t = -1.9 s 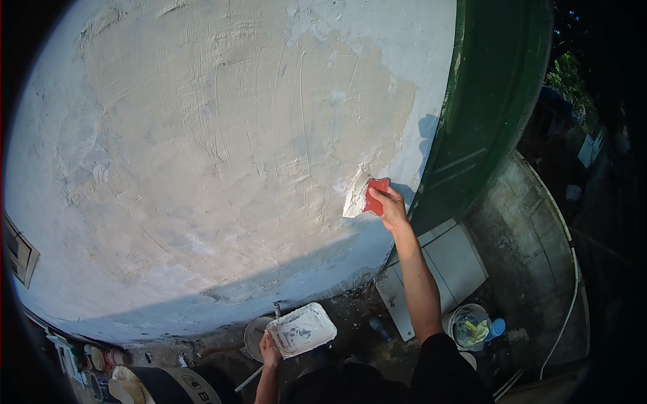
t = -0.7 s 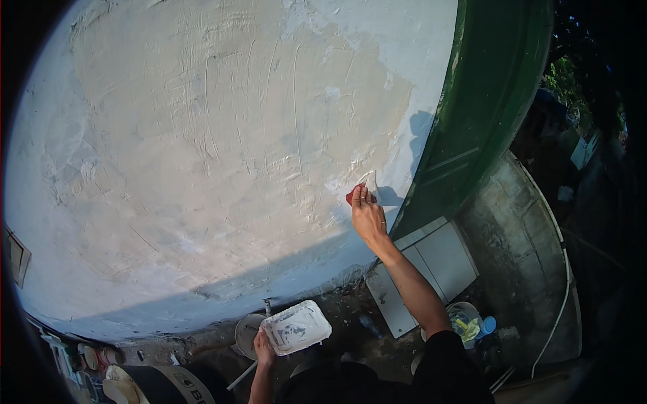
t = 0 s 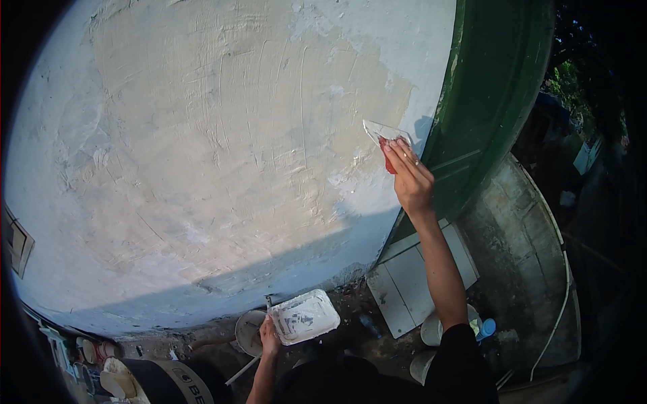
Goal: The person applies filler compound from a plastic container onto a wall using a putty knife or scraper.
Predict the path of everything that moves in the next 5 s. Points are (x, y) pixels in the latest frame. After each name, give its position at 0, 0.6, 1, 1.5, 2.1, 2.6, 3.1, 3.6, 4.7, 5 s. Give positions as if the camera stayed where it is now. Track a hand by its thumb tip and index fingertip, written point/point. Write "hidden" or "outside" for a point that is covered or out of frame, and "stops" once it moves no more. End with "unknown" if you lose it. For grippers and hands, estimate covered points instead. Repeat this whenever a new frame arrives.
red plastic putty scraper: (387, 142) (362, 195) (371, 100) (353, 211) (318, 89) (337, 229) (283, 45) (314, 234) (290, 240) (288, 250)
white rectangular plastic filler container: (304, 317) (298, 321) (300, 320) (296, 322) (296, 320) (293, 323) (297, 318) (290, 322) (280, 323) (272, 322)
left hand: (266, 317)/(280, 317) (261, 321)/(274, 321) (262, 321)/(277, 322) (258, 323)/(272, 321) (260, 322)/(274, 320) (257, 324)/(270, 323) (260, 318)/(274, 317) (253, 325)/(267, 323) (244, 325)/(258, 322) (237, 323)/(250, 321)
right hand: (399, 162)/(390, 145) (373, 209)/(362, 197) (384, 119)/(366, 102) (360, 228)/(350, 215) (329, 114)/(312, 94) (345, 245)/(335, 234) (310, 65)/(283, 40) (320, 253)/(310, 242) (295, 256)/(286, 247) (298, 263)/(288, 254)

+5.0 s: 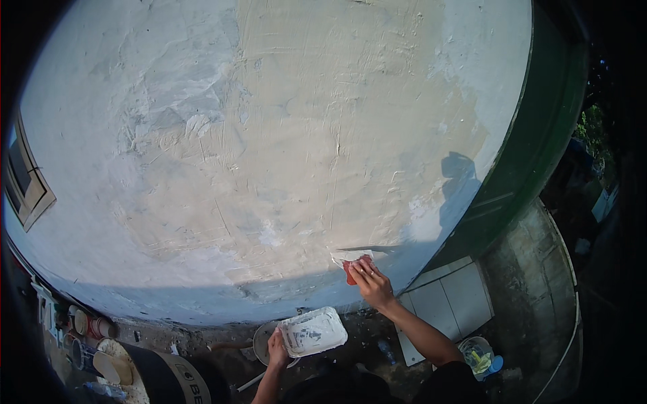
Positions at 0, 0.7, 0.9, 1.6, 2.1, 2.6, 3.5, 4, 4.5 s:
red plastic putty scraper: (353, 263) (333, 246) (340, 276) (379, 230) (377, 259) (369, 189) (433, 167) (393, 257) (404, 162)
white rectangular plastic filler container: (312, 332) (311, 336) (301, 338) (314, 337) (313, 339) (321, 335) (333, 331) (326, 334) (339, 333)
left hand: (275, 329)/(289, 328) (274, 332)/(287, 332) (266, 335)/(280, 335) (276, 332)/(290, 331) (274, 334)/(288, 336) (283, 332)/(297, 332) (296, 325)/(309, 328) (287, 331)/(300, 329) (301, 331)/(314, 330)
right hand: (360, 277)/(353, 266) (335, 266)/(329, 253) (342, 290)/(336, 279) (382, 248)/(372, 237) (385, 271)/(378, 261) (372, 214)/(361, 200) (440, 190)/(431, 174) (400, 268)/(393, 259) (407, 185)/(398, 169)

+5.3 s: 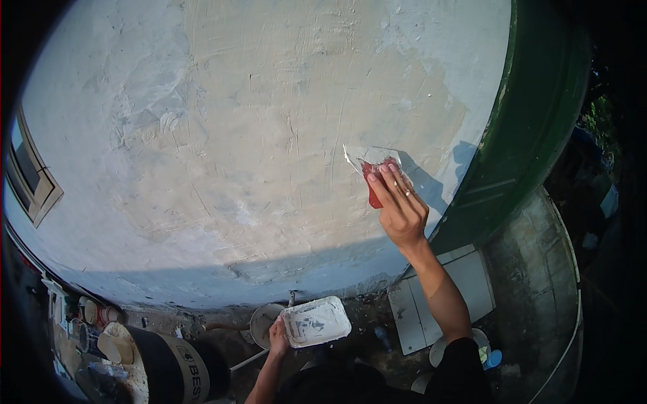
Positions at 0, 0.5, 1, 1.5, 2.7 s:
red plastic putty scraper: (375, 171) (330, 168) (326, 217) (309, 179) (402, 331)
white rectangular plastic filler container: (315, 322) (312, 321) (305, 320) (305, 318) (327, 332)
left hand: (279, 317)/(292, 317) (275, 317)/(289, 316) (269, 317)/(283, 316) (269, 313)/(283, 312) (289, 333)/(302, 329)
right hand: (388, 189)/(373, 174) (329, 193)/(317, 175) (339, 235)/(326, 221) (313, 202)/(298, 188) (405, 335)/(409, 330)

